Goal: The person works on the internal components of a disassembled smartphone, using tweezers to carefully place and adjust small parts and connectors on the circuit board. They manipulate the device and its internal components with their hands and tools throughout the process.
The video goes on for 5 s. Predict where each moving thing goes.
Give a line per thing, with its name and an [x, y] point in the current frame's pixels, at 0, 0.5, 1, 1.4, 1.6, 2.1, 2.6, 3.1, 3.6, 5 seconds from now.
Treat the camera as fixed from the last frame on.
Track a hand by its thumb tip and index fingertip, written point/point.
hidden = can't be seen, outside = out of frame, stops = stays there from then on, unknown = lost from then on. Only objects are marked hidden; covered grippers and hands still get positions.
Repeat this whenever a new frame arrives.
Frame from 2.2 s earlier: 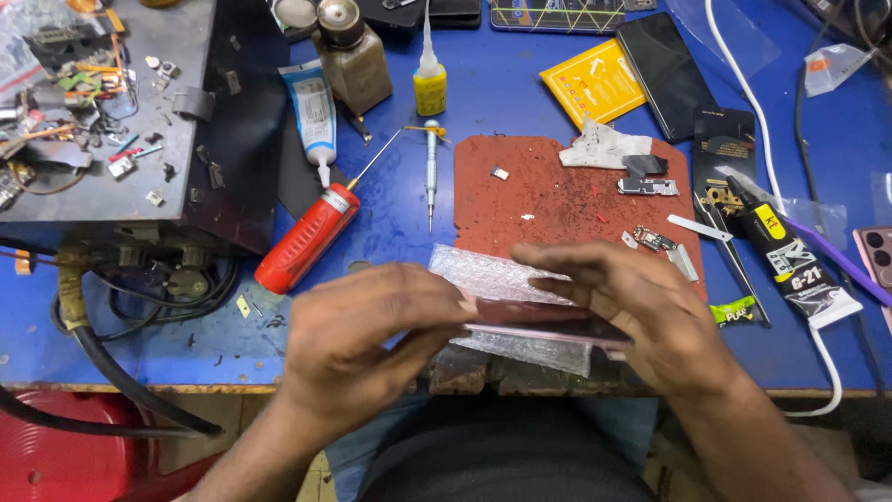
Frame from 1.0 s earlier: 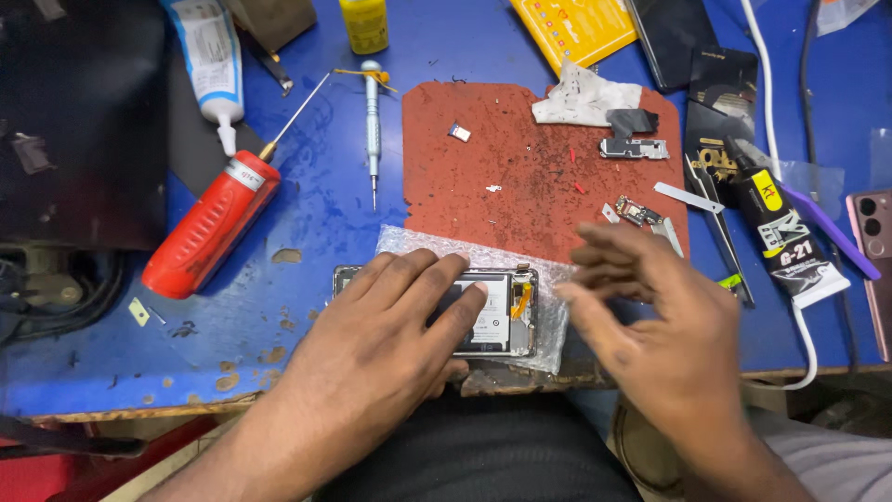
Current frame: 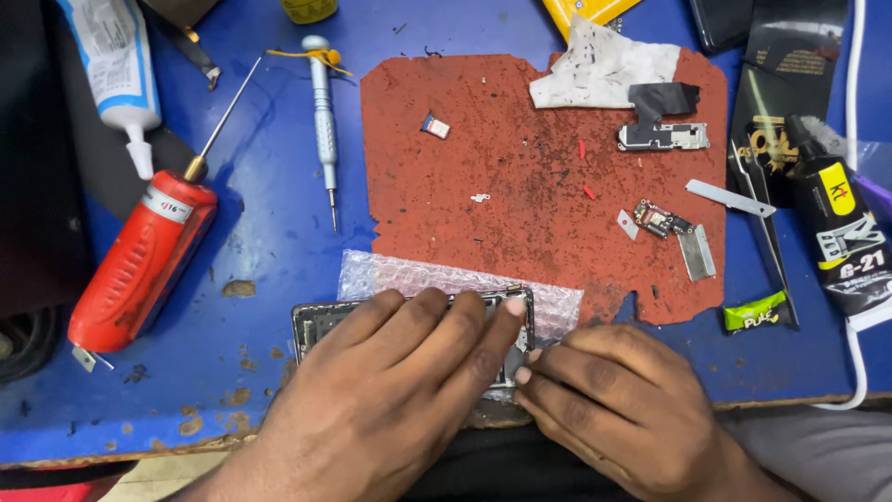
tiny red rubber piece: [590, 192] [590, 192] [590, 192] [589, 216] [589, 224] [589, 248] stops
tiny red rubber piece: [583, 149] [583, 149] [583, 149] [583, 149] [583, 149] [583, 149] [571, 146] [563, 203] [563, 203] [556, 210]
left hand: [458, 397]/[500, 304] [472, 389]/[509, 309] [469, 374]/[495, 313] [463, 376]/[489, 308] [464, 374]/[494, 306] [484, 389]/[490, 308] [493, 398]/[492, 307] [476, 396]/[488, 309] [486, 403]/[481, 315] [482, 407]/[479, 315]
right hand: [528, 404]/[534, 380] [524, 405]/[531, 380] [640, 199]/[645, 179] [588, 192]/[603, 179] [596, 221]/[619, 220] [600, 253]/[604, 234] [577, 152]/[592, 139] [564, 235]/[568, 225] [511, 296]/[526, 279] [560, 218]/[578, 203]

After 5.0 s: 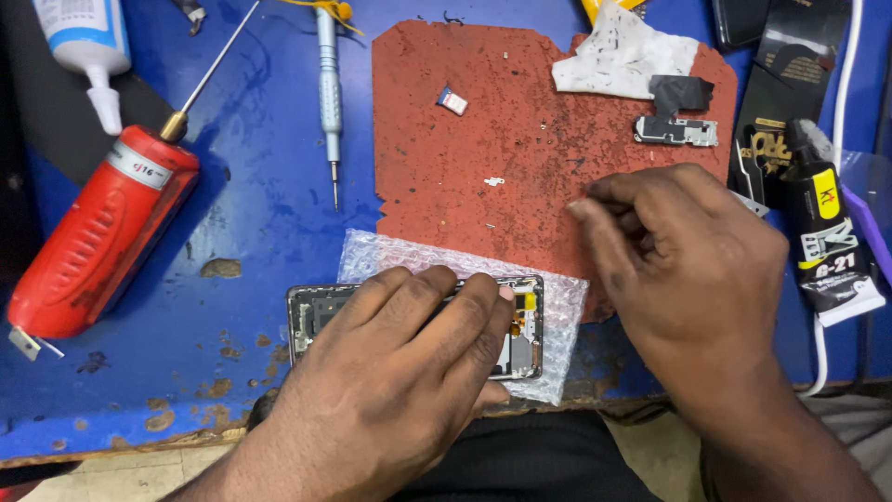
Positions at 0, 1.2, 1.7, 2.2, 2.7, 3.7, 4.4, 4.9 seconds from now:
tiny red rubber piece: [581, 202] hidden [524, 300] [524, 294] [521, 295] [521, 294] stops
left hand: [497, 405]/[498, 309] [484, 407]/[495, 312] [472, 405]/[491, 314] [477, 399]/[489, 324] [476, 408]/[485, 323] [478, 411]/[480, 334] [478, 414]/[492, 316] [484, 407]/[494, 318]
right hand: [582, 210]/[604, 196] [541, 308]/[540, 283] [542, 299]/[554, 286] [545, 304]/[560, 287] [538, 306]/[548, 287] [558, 303]/[565, 274] [552, 327]/[536, 294] [554, 327]/[536, 295]

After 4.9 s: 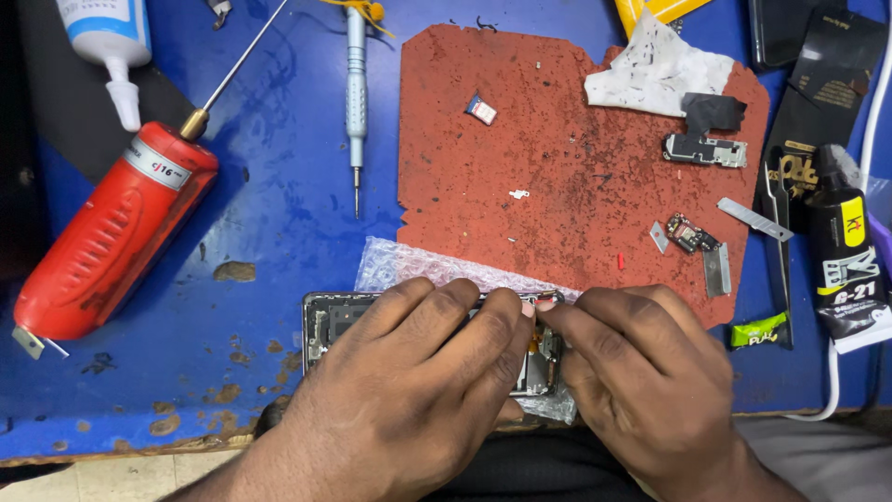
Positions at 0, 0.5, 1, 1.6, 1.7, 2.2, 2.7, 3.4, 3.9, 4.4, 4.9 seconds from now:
right hand: [570, 335]/[556, 302] [583, 297]/[587, 276] [552, 317]/[565, 298] [549, 326]/[556, 294] [551, 326]/[558, 294] [552, 321]/[558, 294] [561, 316]/[570, 298] [552, 309]/[565, 290] [550, 309]/[566, 291] [547, 314]/[557, 295] [565, 315]/[578, 291]

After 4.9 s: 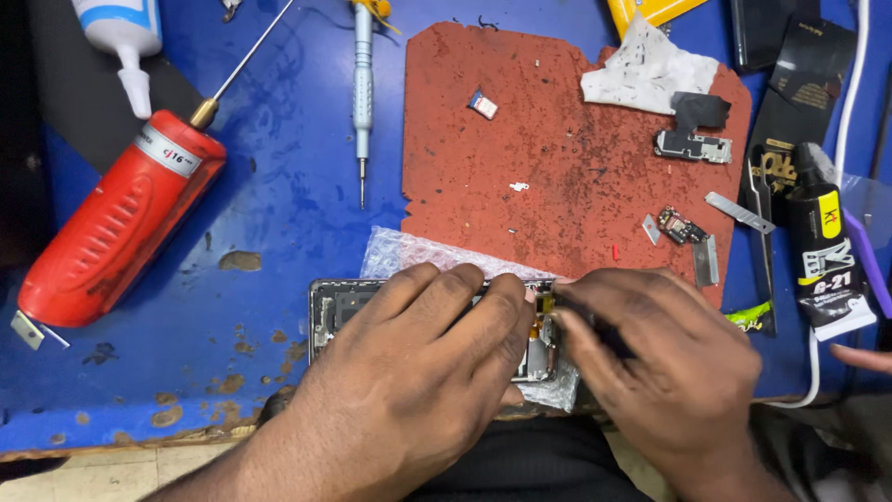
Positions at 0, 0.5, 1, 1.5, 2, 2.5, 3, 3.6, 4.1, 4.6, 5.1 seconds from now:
opened smartphone: [432, 330] [439, 329] [472, 356] [475, 366] [570, 392] [497, 377] [490, 344] [478, 342] stops
small circuit board: [680, 227] [680, 227] [680, 227] [680, 227] [698, 229] [676, 216] [697, 203] [540, 292] [556, 277] [530, 307] [542, 305]
tiny red rubber piece: hidden hidden hidden hidden hidden hidden [428, 216] hidden hidden [440, 239] [440, 248]
left hand: [502, 409]/[512, 327] [509, 407]/[523, 308] [524, 421]/[540, 297] [493, 383]/[485, 316] [578, 371]/[571, 274] [444, 232]/[506, 261] [485, 252]/[502, 247] [507, 277]/[503, 253] [509, 291]/[511, 253] [484, 240]/[469, 270] [484, 281]/[486, 272]
right hand: [564, 309]/[577, 285] [566, 307]/[572, 285] [680, 329]/[695, 321] [662, 356]/[681, 349] [755, 273]/[776, 241] [705, 257]/[723, 233] [715, 239]/[742, 199] [580, 334]/[538, 267] [583, 304]/[570, 251] [551, 324]/[540, 296] [552, 322]/[545, 287]

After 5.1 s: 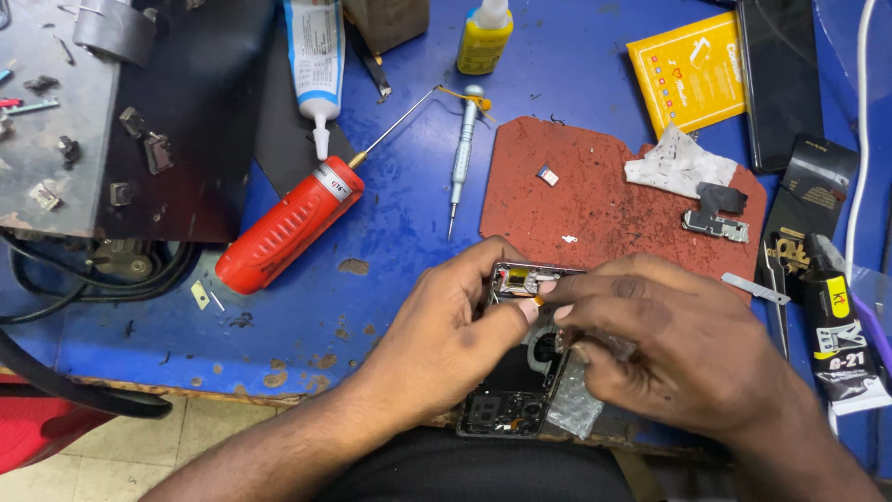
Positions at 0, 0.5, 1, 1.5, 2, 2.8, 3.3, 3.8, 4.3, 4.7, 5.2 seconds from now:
opened smartphone: [520, 351] [529, 343] [532, 346] [529, 346] [528, 347] [526, 346] [526, 355] [515, 354] [508, 359] stops
small circuit board: [571, 339] [656, 279] [585, 334] [605, 339] hidden hidden [608, 284] [552, 259] [539, 267] [526, 280] [526, 281]
left hand: [530, 301]/[531, 298] [529, 313]/[532, 273] [532, 310]/[537, 279] [528, 313]/[537, 278] [519, 317]/[535, 273] [526, 290]/[536, 279] [526, 297]/[521, 287] [534, 304]/[537, 294] [534, 306]/[537, 293] [537, 308]/[533, 301] [538, 307]/[536, 289]
right hand: [577, 337]/[571, 299] [688, 327]/[630, 265] [551, 297]/[565, 287] [547, 311]/[573, 274] [545, 339]/[534, 294] [551, 368]/[550, 329] [643, 293]/[644, 254] [599, 264]/[588, 240] [571, 279]/[577, 253] [560, 293]/[558, 263] [563, 288]/[555, 267]

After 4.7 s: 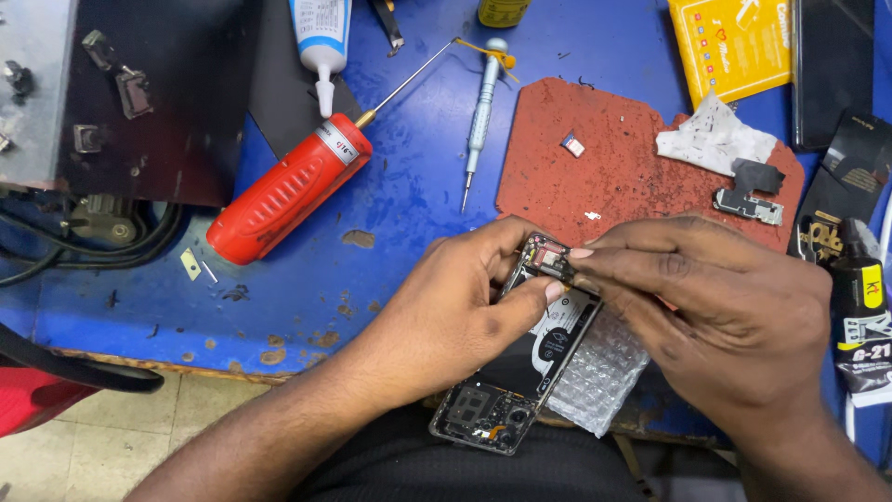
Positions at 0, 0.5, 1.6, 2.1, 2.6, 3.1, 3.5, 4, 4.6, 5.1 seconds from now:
right hand: [589, 275]/[591, 242] [591, 270]/[586, 246] [581, 288]/[580, 259] [591, 294]/[590, 257] [592, 285]/[606, 251] [604, 282]/[618, 258] [596, 290]/[607, 258] [592, 292]/[608, 258] [600, 290]/[614, 262] [586, 300]/[602, 261]

